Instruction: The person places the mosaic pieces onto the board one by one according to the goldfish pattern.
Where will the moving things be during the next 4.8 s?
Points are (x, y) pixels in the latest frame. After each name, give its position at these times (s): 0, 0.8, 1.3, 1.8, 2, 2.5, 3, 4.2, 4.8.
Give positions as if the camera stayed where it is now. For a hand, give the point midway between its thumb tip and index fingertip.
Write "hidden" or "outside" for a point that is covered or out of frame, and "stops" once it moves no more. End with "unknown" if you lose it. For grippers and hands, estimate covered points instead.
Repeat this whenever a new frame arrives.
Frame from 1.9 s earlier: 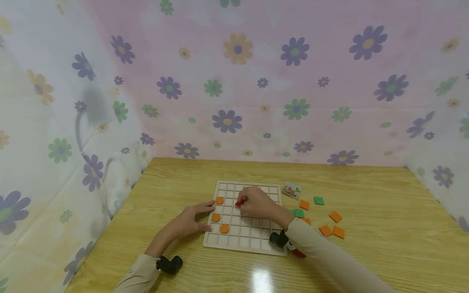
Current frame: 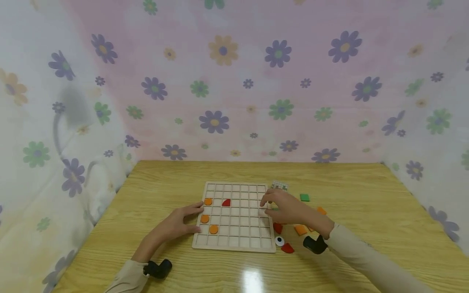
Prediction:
orange square tile: (321, 211) (321, 211) (321, 211) (320, 211) (319, 211) (317, 210) (309, 211) (272, 212) (261, 214)
right hand: (267, 211) (305, 215) (324, 216) (324, 216) (323, 215) (321, 214) (313, 214) (278, 214) (266, 216)

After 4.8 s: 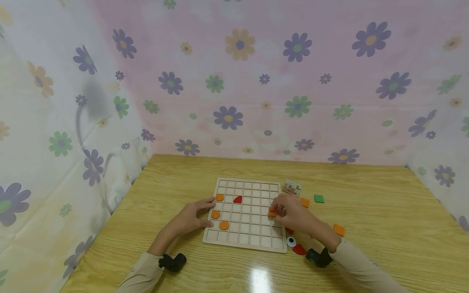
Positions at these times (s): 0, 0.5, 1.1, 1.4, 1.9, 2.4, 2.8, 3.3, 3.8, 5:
orange square tile: (273, 213) (261, 211) (245, 210) (240, 210) (236, 209) stops
right hand: (278, 216) (266, 213) (249, 213) (243, 212) (240, 212) (239, 212) (246, 216) (263, 219) (278, 221) (307, 221)

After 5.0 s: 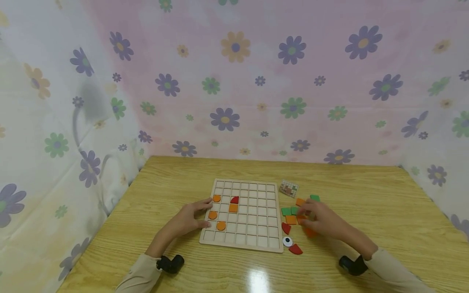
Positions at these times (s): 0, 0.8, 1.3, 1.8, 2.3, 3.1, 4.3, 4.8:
round white eye tile: (288, 242) (288, 242) (288, 242) (287, 240) (289, 237) (287, 235) (277, 231) (264, 227)
right hand: (302, 221) (309, 221) (296, 239) (286, 245) (290, 241) (288, 239) (279, 235) (265, 231)

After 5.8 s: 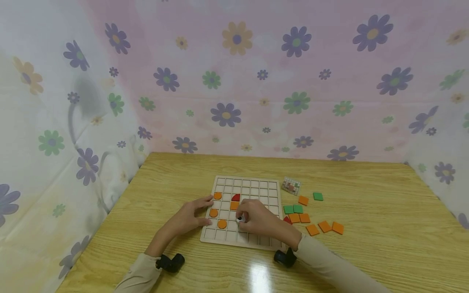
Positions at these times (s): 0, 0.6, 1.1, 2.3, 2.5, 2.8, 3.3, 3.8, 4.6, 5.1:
right hand: (242, 222) (236, 219) (236, 219) (240, 219) (242, 218) (242, 220) (243, 224) (272, 223) (313, 226) (324, 234)

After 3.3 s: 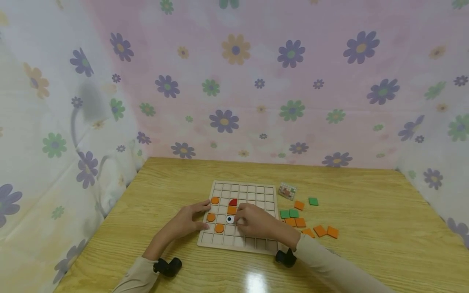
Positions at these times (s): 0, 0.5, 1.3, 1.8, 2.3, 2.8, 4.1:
red quarter-circle tile: (293, 252) (293, 252) (293, 252) (293, 252) (293, 252) (293, 253) (270, 239)
right hand: (240, 227) (268, 226) (308, 228) (319, 237) (300, 255) (297, 258) (277, 246)

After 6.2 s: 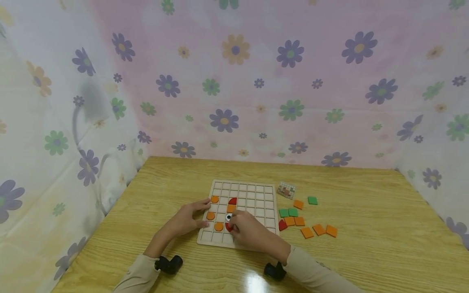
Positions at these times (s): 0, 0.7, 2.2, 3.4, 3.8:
right hand: (234, 232) (250, 233) (295, 227) (317, 232) (317, 231)

